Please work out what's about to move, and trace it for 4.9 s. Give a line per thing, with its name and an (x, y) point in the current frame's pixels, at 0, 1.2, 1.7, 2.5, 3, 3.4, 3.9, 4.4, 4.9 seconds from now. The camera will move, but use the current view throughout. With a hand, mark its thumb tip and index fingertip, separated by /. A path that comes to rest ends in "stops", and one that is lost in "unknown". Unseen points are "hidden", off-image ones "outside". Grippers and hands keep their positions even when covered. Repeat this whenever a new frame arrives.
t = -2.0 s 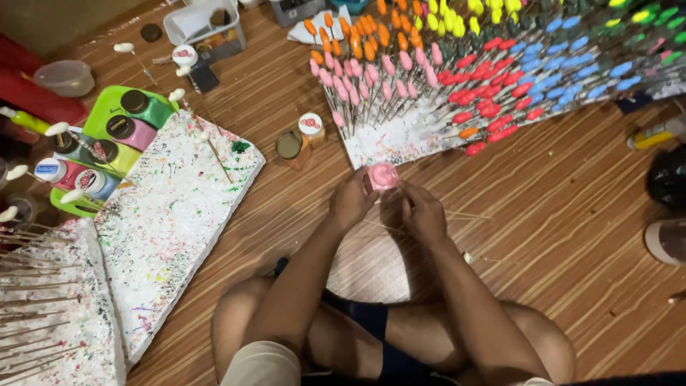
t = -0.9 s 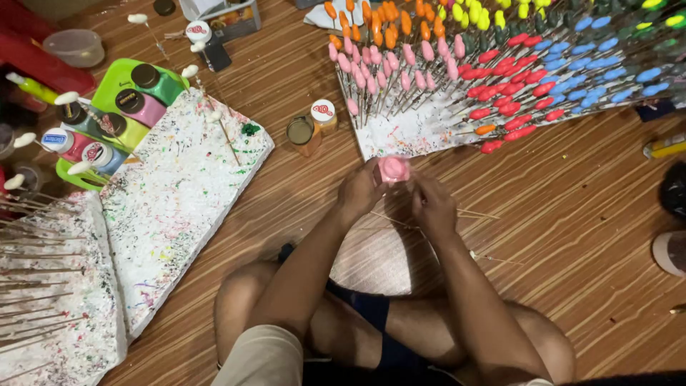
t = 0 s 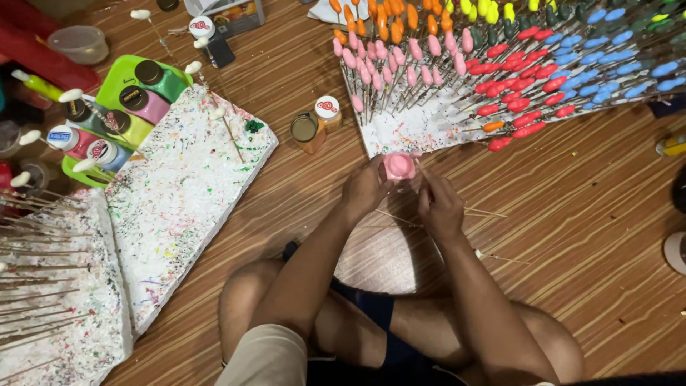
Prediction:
small pink paint jar: (400, 166) (397, 165) (399, 166) (399, 165) (398, 165) (399, 165) (400, 162) (398, 166) (401, 152)
pink lure on a stick: (419, 170) (412, 175) (418, 174) (422, 169) (413, 177) (414, 177) (416, 170) (419, 167) (432, 147)
left hand: (392, 182)/(384, 158) (391, 183)/(384, 158) (391, 182)/(384, 159) (391, 182)/(383, 157) (392, 182)/(385, 158) (392, 183)/(385, 158) (390, 181)/(383, 157) (389, 180)/(379, 161) (426, 172)/(429, 153)
right hand: (426, 183)/(421, 170) (418, 187)/(413, 176) (422, 186)/(417, 172) (423, 182)/(420, 170) (423, 185)/(420, 175) (418, 188)/(414, 176) (422, 183)/(419, 173) (423, 184)/(420, 163) (441, 168)/(441, 155)

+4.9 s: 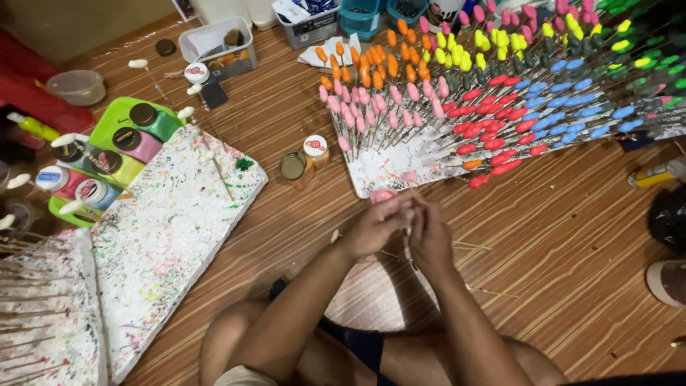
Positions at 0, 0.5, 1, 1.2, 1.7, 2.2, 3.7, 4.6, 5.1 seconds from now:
pink lure on a stick: (413, 191) (414, 189) (414, 189) (420, 203) (432, 215) (430, 215) (379, 143) stops
left hand: (408, 215)/(411, 195) (418, 215)/(421, 194) (420, 214)/(417, 195) (418, 212)/(421, 201) (419, 215)/(425, 209) (420, 214)/(425, 209) (378, 154)/(381, 150) stops
right hand: (423, 210)/(421, 198) (419, 212)/(420, 200) (416, 210)/(418, 199) (418, 209)/(430, 195) (430, 212)/(415, 194) (423, 213)/(418, 196) (406, 213)/(411, 188) stops

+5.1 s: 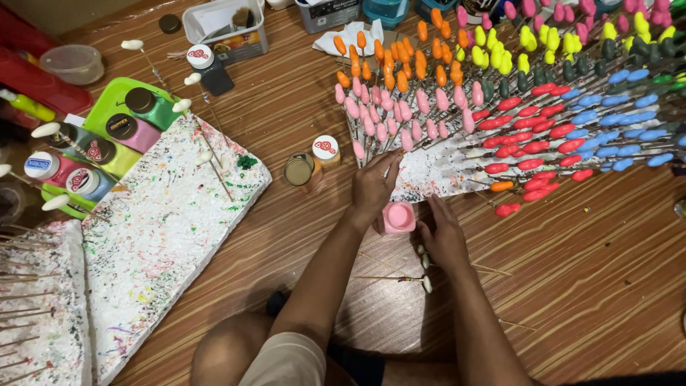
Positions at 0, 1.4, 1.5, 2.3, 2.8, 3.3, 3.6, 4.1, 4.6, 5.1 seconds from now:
left hand: (397, 160)/(401, 155) (394, 178)/(394, 162) (394, 179)/(392, 161) (391, 164)/(396, 157) stops

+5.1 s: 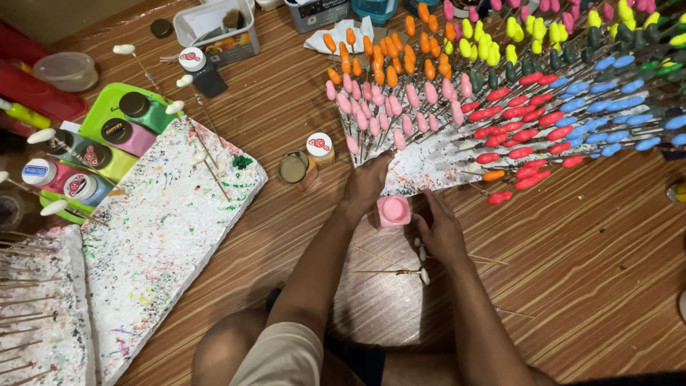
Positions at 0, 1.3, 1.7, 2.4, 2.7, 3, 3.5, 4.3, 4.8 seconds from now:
left hand: (387, 163)/(394, 155) (381, 173)/(385, 161) (383, 224)/(388, 203) (420, 272)/(416, 242) (392, 246)/(402, 231) (387, 249)/(389, 240) (383, 239)/(389, 237) (392, 251)/(399, 245) (349, 245)/(356, 235)
right hand: (414, 219)/(424, 190) (422, 219)/(434, 191) (422, 245)/(431, 218) (399, 283)/(397, 261) (386, 271)/(386, 254) (378, 271)/(374, 252) (381, 266)/(383, 253) (410, 245)/(409, 233) (453, 269)/(450, 252)

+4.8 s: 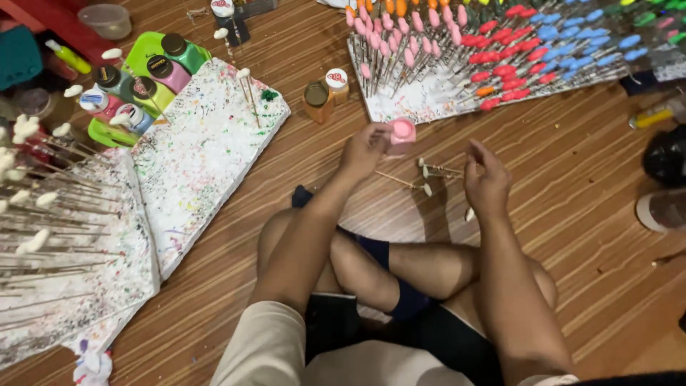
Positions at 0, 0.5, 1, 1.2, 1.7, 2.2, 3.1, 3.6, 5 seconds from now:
white lure on a stick: (439, 175) (439, 175) (439, 175) (439, 175) (444, 175) (439, 161) (440, 158) (454, 150) (456, 140)
white lure on a stick: (437, 167) (437, 167) (437, 167) (437, 167) (437, 167) hidden hidden (435, 172) (444, 124)
left hand: (386, 139)/(392, 132) (377, 151)/(379, 141) (413, 152)/(418, 140) (412, 164)/(418, 152) (407, 160)/(412, 151) (417, 162)/(424, 152) (428, 166)/(431, 154) (424, 170)/(420, 162) (443, 134)/(448, 127)
right hand: (472, 160)/(472, 141) (473, 155)/(469, 137) (474, 193)/(475, 184) (463, 184)/(463, 176) (443, 171)/(441, 161) (439, 168)/(440, 163) (439, 161)/(439, 154) (452, 155)/(456, 148) (444, 143)/(452, 137)

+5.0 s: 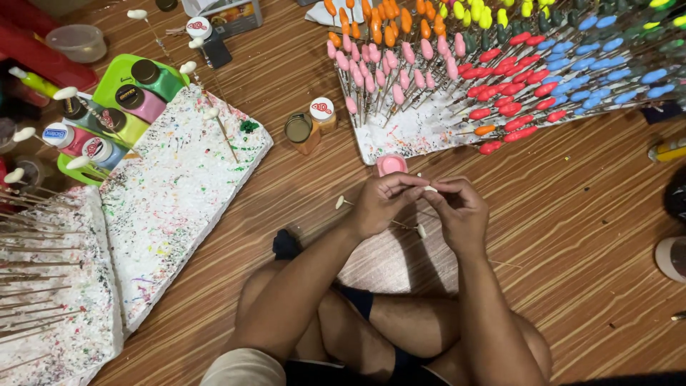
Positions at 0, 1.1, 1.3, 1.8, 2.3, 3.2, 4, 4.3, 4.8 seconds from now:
white lure on a stick: (436, 194) (440, 212) (441, 213) (443, 214) (424, 222) (423, 205) (449, 170) (424, 171) (418, 171)
left hand: (421, 191)/(427, 181) (422, 189)/(427, 180) (421, 191)/(426, 181) (423, 192)/(428, 184) (412, 181)/(420, 182) (394, 165)/(400, 163) (362, 156)/(372, 171) (370, 179)/(383, 189) (378, 187)/(397, 198)
right hand: (424, 194)/(434, 187) (436, 197)/(437, 191) (441, 196)/(439, 192) (450, 192)/(451, 194) (432, 197)/(434, 179) (425, 198)/(438, 167) (454, 167)/(443, 162) (423, 168)/(413, 170) (414, 168)/(409, 171)

